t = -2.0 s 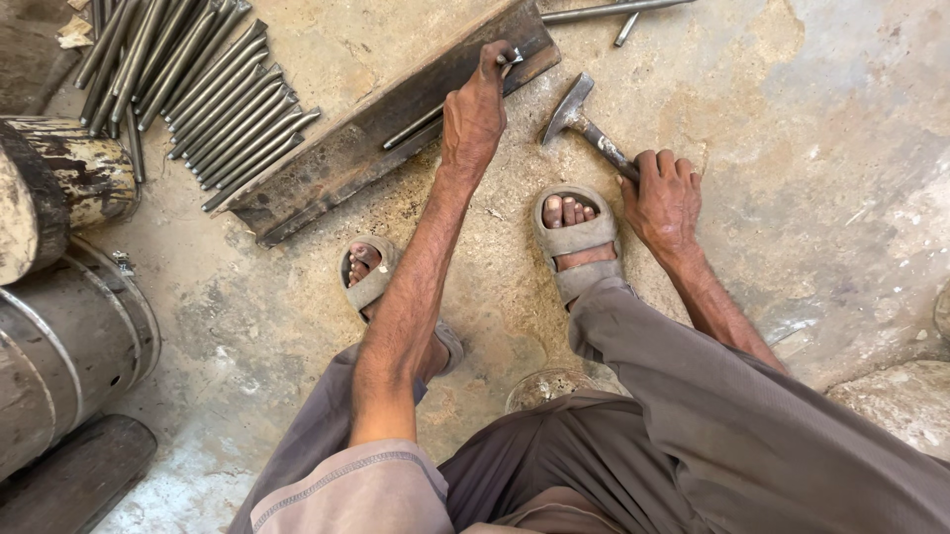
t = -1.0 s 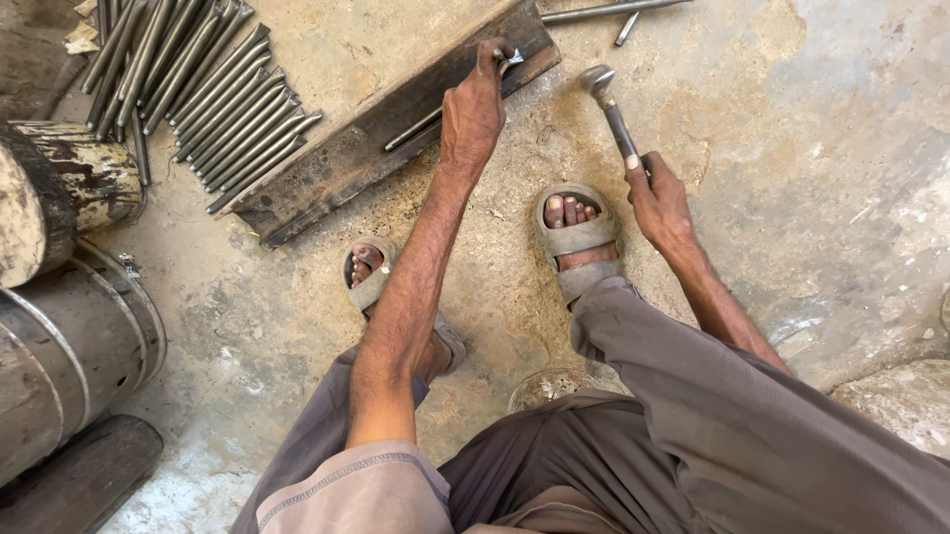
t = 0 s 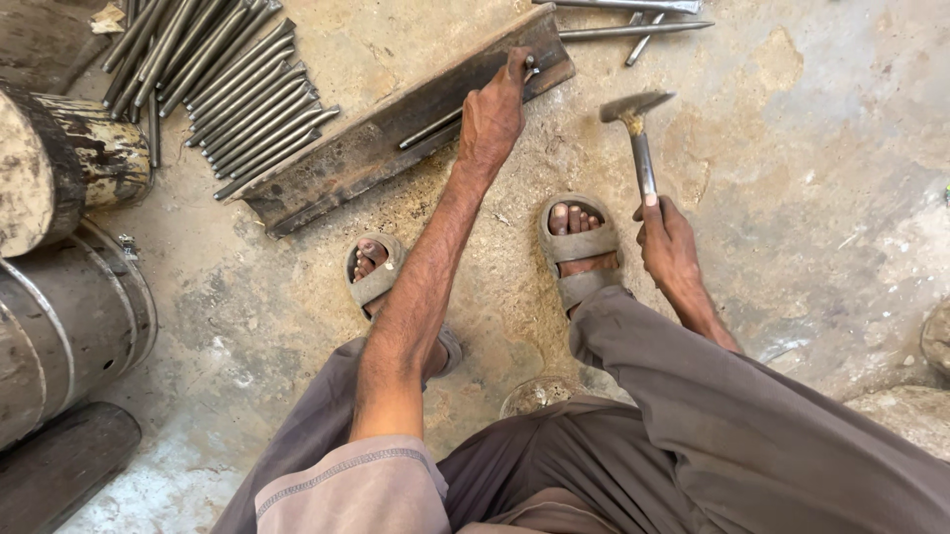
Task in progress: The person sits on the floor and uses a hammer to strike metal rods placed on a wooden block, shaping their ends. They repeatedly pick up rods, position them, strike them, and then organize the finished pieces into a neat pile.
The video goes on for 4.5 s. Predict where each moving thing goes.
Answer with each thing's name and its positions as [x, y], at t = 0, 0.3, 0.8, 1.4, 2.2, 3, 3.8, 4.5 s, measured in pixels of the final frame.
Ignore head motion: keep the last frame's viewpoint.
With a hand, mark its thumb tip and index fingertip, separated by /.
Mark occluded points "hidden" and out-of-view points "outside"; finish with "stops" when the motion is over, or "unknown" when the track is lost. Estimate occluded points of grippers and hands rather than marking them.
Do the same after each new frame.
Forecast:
metal hammer: [641, 156] [607, 118] [687, 117] [580, 107] [596, 101] [601, 94] [659, 125] [642, 119]
short pointed steel punch: [528, 62] [515, 66] [520, 64] hidden hidden hidden [550, 103] [543, 45]
left hand: [509, 77]/[523, 37] [498, 79]/[513, 46] [501, 81]/[518, 45] [505, 69]/[521, 31] [506, 70]/[518, 23] [516, 76]/[528, 32] [553, 113]/[546, 100] [526, 57]/[532, 24]
right hand: [647, 198]/[637, 217] [624, 185]/[622, 199] [664, 183]/[653, 182] [607, 161]/[625, 175] [618, 151]/[631, 167] [625, 142]/[641, 164] [668, 176]/[661, 203] [655, 165]/[655, 197]

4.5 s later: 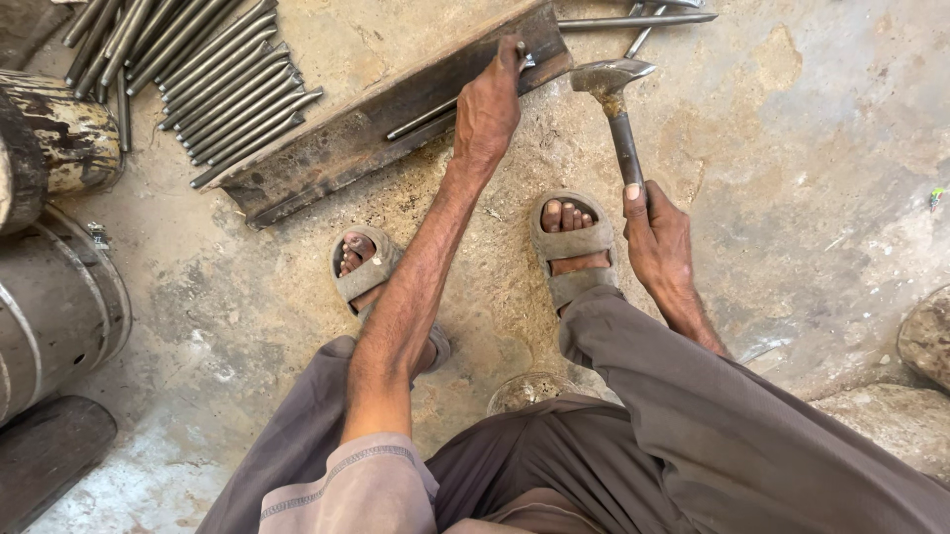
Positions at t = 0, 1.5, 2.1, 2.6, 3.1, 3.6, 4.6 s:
metal hammer: [622, 133] [591, 111] [623, 108] [661, 149] [626, 149] [586, 124] [645, 135]
steel rod with pierced flat end: [459, 101] [459, 101] [459, 101] [464, 101] [511, 105] [505, 125] [506, 126]
short pointed steel punch: [521, 50] [523, 60] [521, 51] [568, 125] stops
left hand: [505, 59]/[512, 26] [506, 64]/[518, 28] [506, 68]/[514, 36] [474, 115]/[452, 84] [489, 137]/[481, 124] [488, 152]/[491, 165] [487, 156]/[488, 162]
right hand: [631, 185]/[630, 216] [606, 155]/[619, 170] [636, 165]/[633, 192] [659, 197]/[645, 224] [634, 201]/[625, 224] [608, 168]/[617, 182] [641, 181]/[639, 157]

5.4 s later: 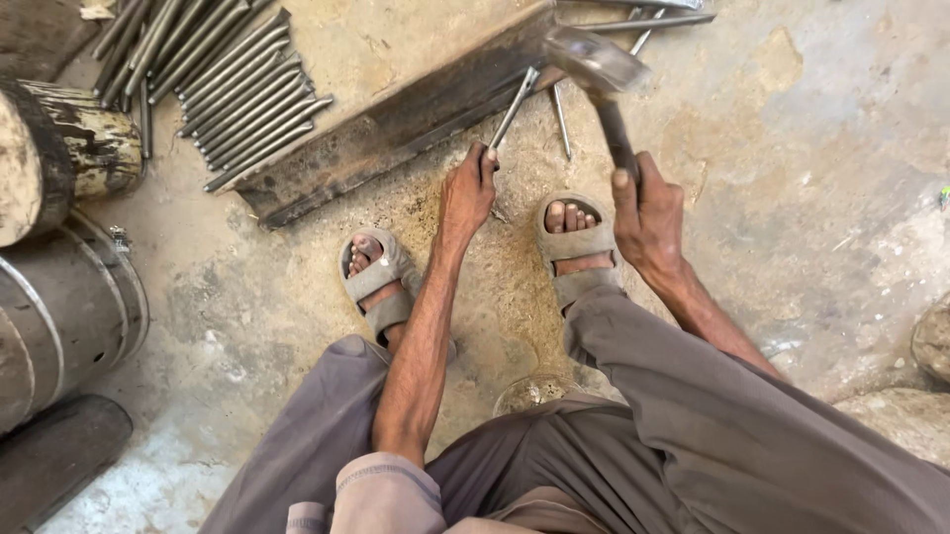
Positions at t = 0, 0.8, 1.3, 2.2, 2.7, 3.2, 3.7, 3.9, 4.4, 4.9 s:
metal hammer: [610, 119] [610, 137] [571, 129] [648, 173] [640, 164] stops
steel rod with pierced flat end: [508, 119] [507, 118] [504, 125] [536, 99] [552, 112] [578, 106] stops
left hand: [493, 150]/[490, 156] [494, 156]/[482, 137] [494, 156]/[482, 137] [526, 141]/[518, 132] [540, 157]/[533, 160] [568, 144]/[559, 150] stops
right hand: [625, 170]/[621, 187] [613, 155]/[608, 141] [594, 172]/[609, 184] [664, 231]/[679, 221] [661, 230]/[680, 220] [658, 223]/[678, 215] [656, 219]/[676, 211] stops

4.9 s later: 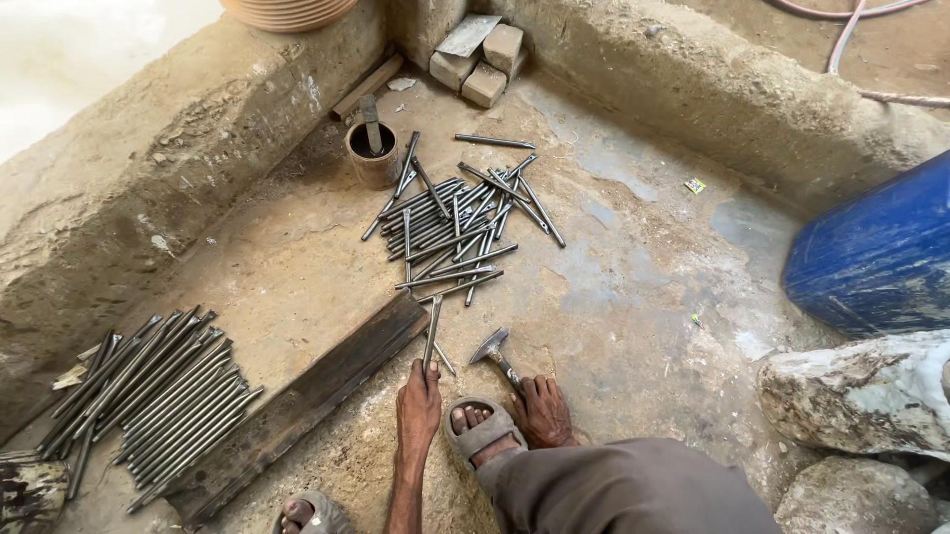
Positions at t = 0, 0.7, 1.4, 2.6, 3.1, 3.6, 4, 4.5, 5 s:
steel rod with pierced flat end: [430, 338] [378, 334] [398, 330] [401, 319] [454, 286] [451, 291] hidden hidden hidden
rusty steel rail anvil: [300, 409] [300, 409] [300, 409] [300, 409] [300, 409] [300, 409] [300, 409] [292, 397] [320, 417]
left hand: [432, 364]/[434, 372] [400, 352]/[419, 356] [410, 351]/[423, 354] [403, 342]/[428, 360] [460, 273]/[455, 256] [260, 454]/[249, 418] [166, 500]/[114, 473] [141, 487]/[137, 473] [175, 519]/[169, 505]
right hand: [510, 394]/[520, 380] [512, 396]/[524, 383] [513, 389]/[524, 376] [493, 391]/[504, 374] [498, 390]/[507, 376] [497, 396]/[511, 382] [385, 371]/[393, 348] [346, 331]/[365, 304] [381, 336]/[391, 315]

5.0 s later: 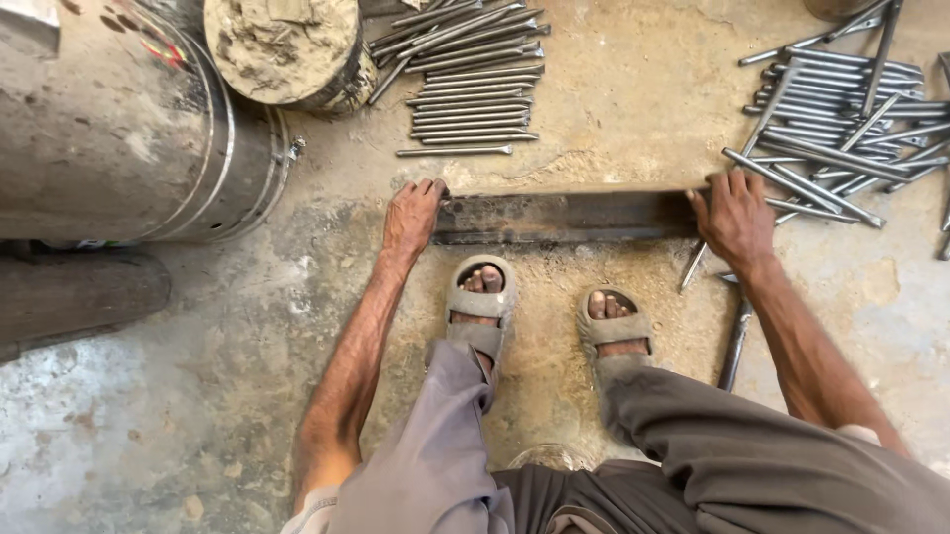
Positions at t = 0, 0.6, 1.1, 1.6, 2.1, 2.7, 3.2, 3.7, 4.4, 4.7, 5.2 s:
steel rod with flattened tip: [478, 139] [481, 138] [481, 154] [483, 183] stops
steel rod with flattened tip: [471, 132] [471, 132] [471, 132] [469, 135] [471, 147] [473, 177] stops
steel rod with flattened tip: [471, 123] [471, 123] [471, 123] [470, 126] [472, 140] [473, 169] stops
steel rod with flattened tip: [471, 116] [471, 116] [471, 116] [471, 116] [471, 116] [472, 126] [473, 162] stops
steel rod with flattened tip: [472, 108] [472, 108] [472, 108] [472, 108] [472, 108] [473, 118] [473, 147] stops
steel rod with flattened tip: [469, 101] [469, 101] [469, 101] [469, 101] [469, 101] [469, 101] [469, 101] [478, 121] [477, 137] stops
steel rod with flattened tip: hidden hidden hidden [466, 98] [466, 98] [466, 98] [466, 98] [469, 111] [467, 127] stops
steel rod with flattened tip: hidden hidden hidden hidden hidden hidden [477, 90] [477, 90] [479, 94] [480, 112] [478, 121]
steel rod with flattened tip: hidden hidden hidden hidden hidden hidden hidden [483, 82] [485, 85] [485, 103] [484, 113]
left hand: [437, 200]/[440, 186] [480, 155]/[472, 130] [485, 160]/[472, 138] [498, 156]/[485, 109] [492, 148]/[483, 121] [500, 140]/[481, 99] [496, 131]/[481, 104] [501, 122]/[479, 99] [506, 100]/[485, 74] [504, 98]/[486, 84] [503, 74]/[484, 50]
right hand: [688, 194]/[713, 181] [666, 197]/[685, 179] [659, 180]/[683, 166] [664, 178]/[686, 164] stops

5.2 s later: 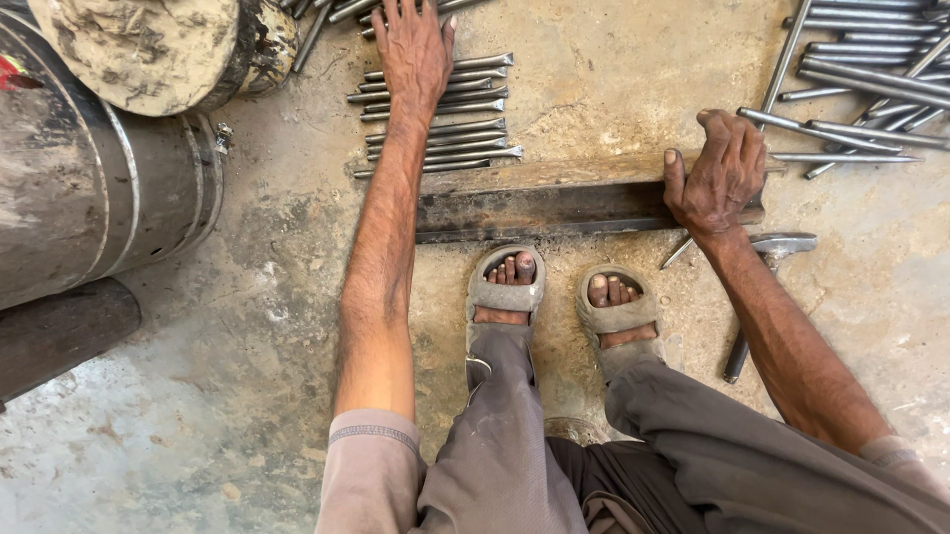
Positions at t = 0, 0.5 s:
steel rod with flattened tip: [427, 12] [442, 27]

